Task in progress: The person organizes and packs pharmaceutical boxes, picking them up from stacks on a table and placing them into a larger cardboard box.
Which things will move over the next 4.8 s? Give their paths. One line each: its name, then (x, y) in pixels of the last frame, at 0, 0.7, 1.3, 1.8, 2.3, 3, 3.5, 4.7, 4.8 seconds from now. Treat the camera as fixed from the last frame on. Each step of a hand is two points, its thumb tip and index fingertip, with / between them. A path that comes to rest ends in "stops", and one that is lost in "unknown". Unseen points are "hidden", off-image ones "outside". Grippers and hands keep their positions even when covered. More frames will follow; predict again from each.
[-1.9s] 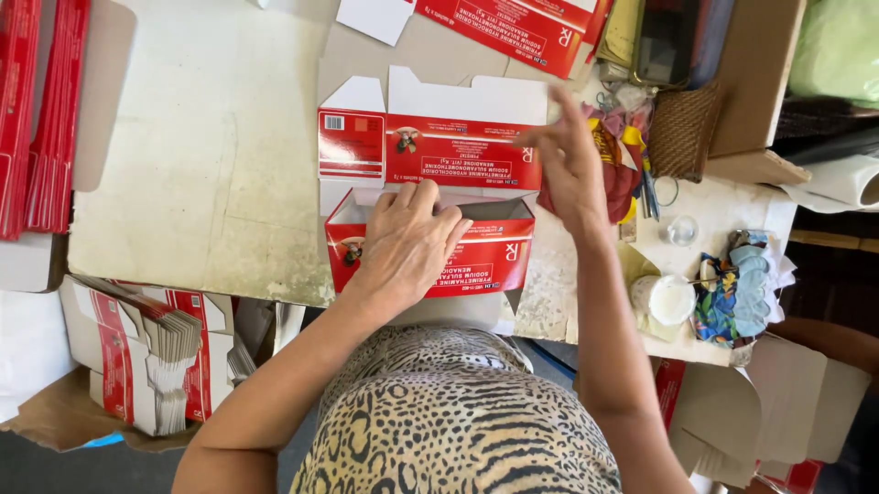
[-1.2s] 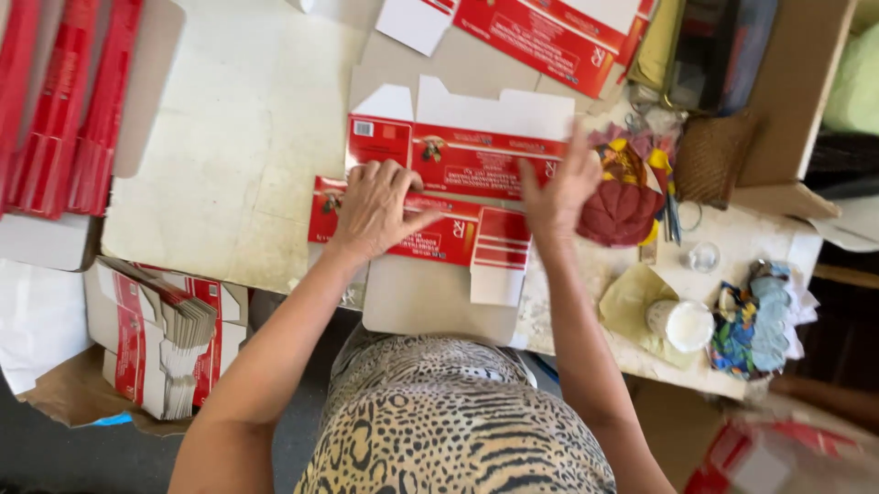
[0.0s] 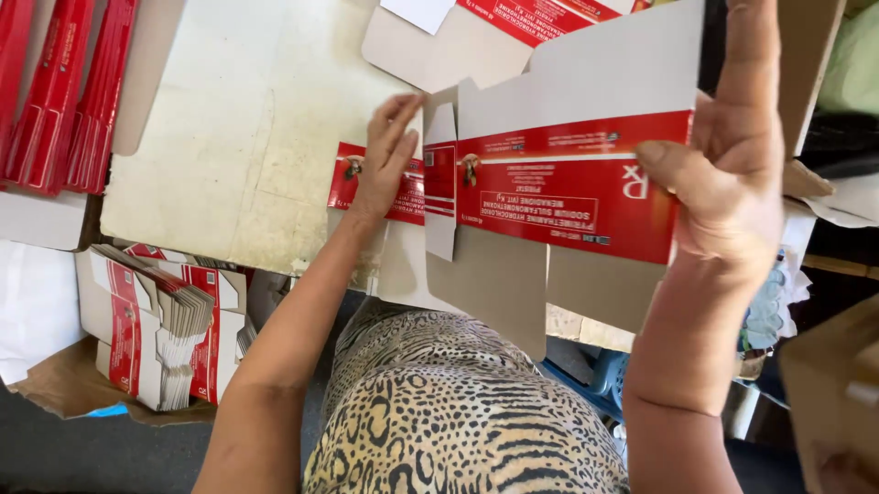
red and white medicine carton: (549, 199) (466, 202) (445, 177) (458, 178) (471, 176) (472, 176) (475, 183) (465, 180) (461, 185)
left hand: (407, 128)/(414, 91) (381, 114)/(411, 103) (388, 125)/(379, 66) (418, 173)/(390, 92) (424, 158)/(398, 87) (427, 162)/(403, 91) (426, 168)/(407, 98) (455, 139)/(476, 99) (468, 107)/(508, 69)
right hand: (648, 159)/outside (547, 147)/(580, 110) (513, 177)/(575, 134) (530, 168)/(581, 130) (652, 252)/(694, 254) (686, 258)/(704, 257) (599, 174)/(589, 152) (522, 167)/(589, 132) (542, 162)/(611, 140)

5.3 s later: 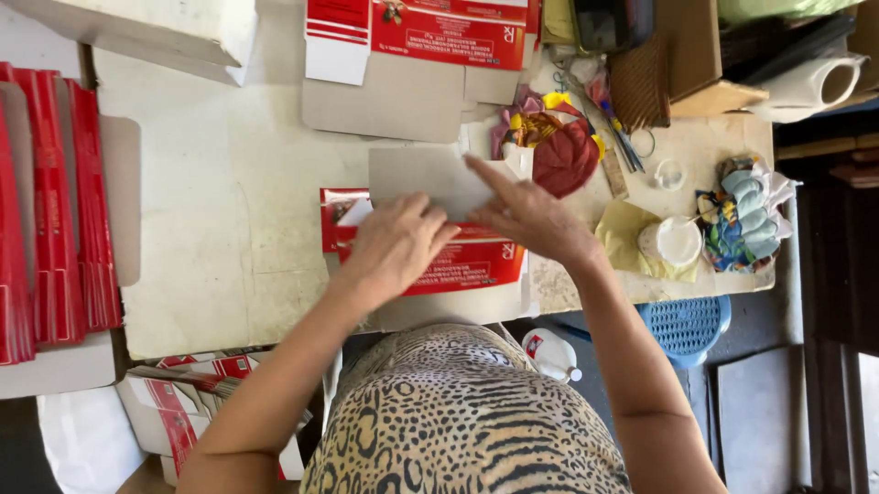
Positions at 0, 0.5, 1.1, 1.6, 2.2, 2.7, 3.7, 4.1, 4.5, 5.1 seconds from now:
red and white medicine carton: (446, 254) (460, 246) (461, 253) (420, 239) (311, 214) stops
red and white medicine carton: (416, 48) (416, 48) (416, 48) (416, 48) (414, 41) (427, 37) (419, 251) (411, 241) (415, 235) (432, 238)
left hand: (456, 228)/(437, 220) (483, 229)/(464, 228) (475, 226)/(454, 222) (416, 205)/(391, 201) (436, 212)/(414, 162) (422, 207)/(408, 164) (337, 179)/(370, 161) (297, 188)/(335, 192) (344, 202)/(291, 150) (357, 213)/(332, 175)
right hand: (468, 216)/(474, 139) (435, 187)/(392, 94) (532, 139)/(545, 85) (487, 154)/(490, 125) (467, 66)/outside (527, 38)/outside (477, 225)/(534, 164) (473, 202)/(528, 152) (457, 221)/(505, 166) (492, 212)/(553, 150)

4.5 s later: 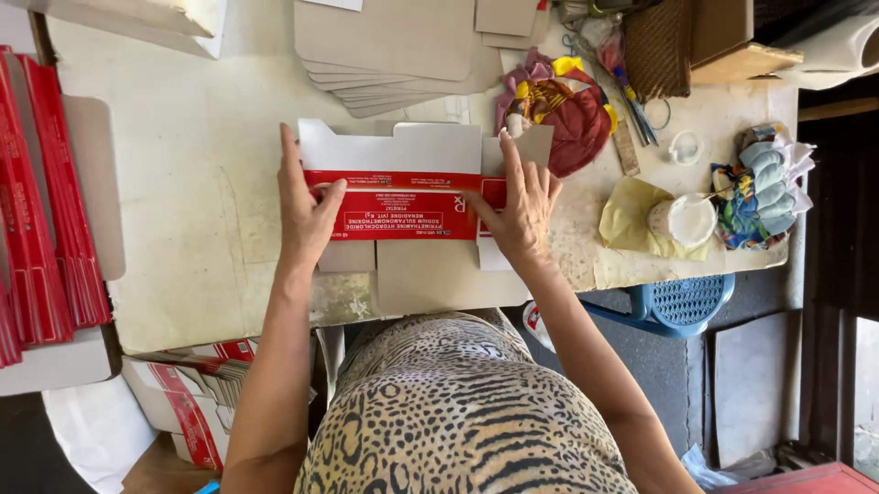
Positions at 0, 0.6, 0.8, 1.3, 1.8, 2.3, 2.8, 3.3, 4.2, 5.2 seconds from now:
red and white medicine carton: (419, 213) (437, 216) (453, 215) (447, 215) (442, 212) (421, 219) (400, 221) (379, 252) (424, 237) (288, 229)
red and white medicine carton: (398, 34) (398, 34) (398, 34) (398, 34) (398, 34) (398, 34) (398, 34) (398, 34) (398, 34) (417, 9)
left hand: (341, 181)/(280, 128) (356, 192)/(326, 152) (411, 221)/(354, 163) (412, 220)/(357, 164) (403, 227)/(352, 169) (405, 228)/(348, 196) (398, 225)/(337, 195) (392, 146)/(392, 148) (442, 208)/(424, 203) (421, 196)/(390, 147)
right hand: (461, 195)/(511, 133) (498, 184)/(562, 112) (534, 179)/(585, 131) (650, 215)/(673, 217) (568, 168)/(543, 152) (492, 161)/(474, 140) (451, 172)/(426, 146) (456, 178)/(473, 100) (469, 149)/(461, 72) (352, 8)/(350, 5)

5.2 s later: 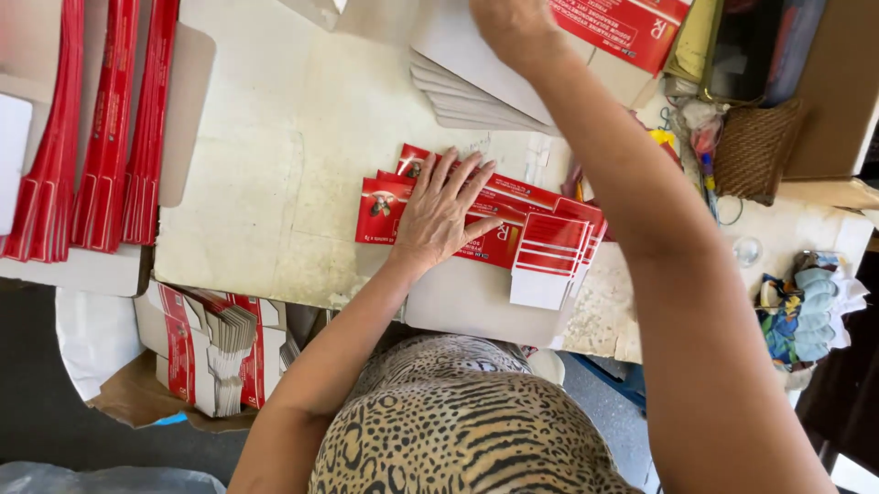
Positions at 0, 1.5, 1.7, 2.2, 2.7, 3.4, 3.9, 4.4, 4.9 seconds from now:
red and white medicine carton: (563, 34) (472, 259) (490, 265) (484, 230) (522, 241) (513, 230) (499, 234) (494, 235) (494, 279)
left hand: (501, 221)/(486, 163) (413, 158)/(415, 158) (408, 180)/(436, 168) (407, 186)/(387, 126) (468, 235)/(419, 164) (463, 218)/(422, 153) (463, 223)/(415, 169) (467, 225)/(420, 182) (516, 179)/(519, 180)
right hand: (490, 7)/(489, 3) (547, 228)/(608, 175) (585, 215)/(635, 176) (531, 225)/(612, 184) (616, 232)/(671, 200) (644, 209)/(637, 185) (609, 196)/(587, 178) (544, 196)/(543, 162) (544, 235)/(620, 177)

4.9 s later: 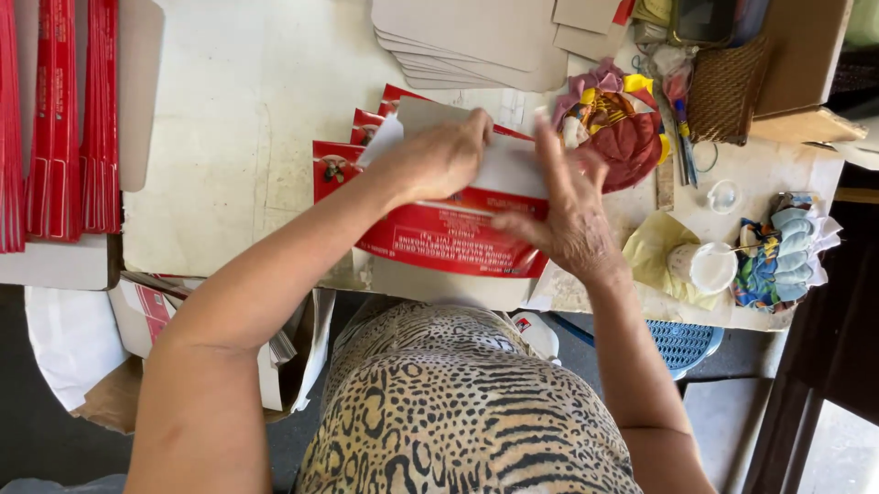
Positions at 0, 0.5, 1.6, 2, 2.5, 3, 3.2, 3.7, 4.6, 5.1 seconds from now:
red and white medicine carton: (453, 226) (477, 240) (313, 176) stops
red and white medicine carton: (467, 30) (467, 30) outside outside (463, 188) (497, 183) (478, 195) (438, 191) (445, 196) (451, 195)
left hand: (474, 135)/(479, 139) (514, 230)/(495, 222) (452, 176)/(433, 110) (450, 176)/(434, 118) (400, 180)/(404, 147) (403, 125)/(386, 84) (354, 111)/(358, 108) (348, 116)/(384, 120) (422, 199)/(353, 125) (425, 197)/(365, 123)
right hand: (506, 187)/(566, 101) (479, 164)/(454, 66) outside (417, 10)/outside (568, 161)/(649, 105) (637, 163)/(724, 109) (608, 174)/(650, 98) (542, 145)/(599, 113) (509, 167)/(577, 114) (590, 176)/(623, 143)

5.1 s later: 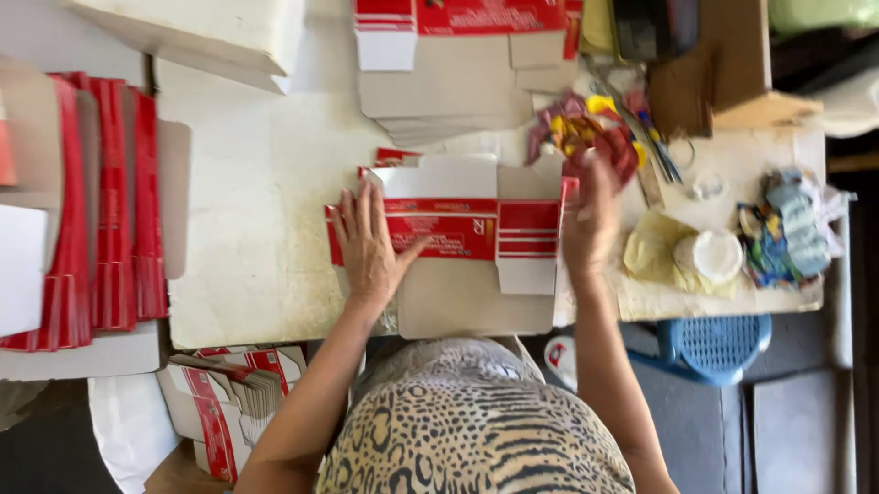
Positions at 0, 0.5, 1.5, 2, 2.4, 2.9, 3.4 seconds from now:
red and white medicine carton: (453, 233) (466, 239) (457, 240) (450, 247) (449, 243) (442, 256) (461, 271)
left hand: (434, 241)/(373, 187) (442, 242)/(383, 190) (433, 251)/(381, 202) (433, 249)/(379, 234) (432, 249)/(377, 236) (451, 226)/(441, 188) (478, 243)/(456, 238)
right hand: (578, 197)/(599, 163) (721, 290)/(707, 253) (568, 188)/(557, 182) (408, 201)/(379, 193) (404, 197)/(374, 190) (510, 218)/(572, 171) (495, 263)/(497, 178)

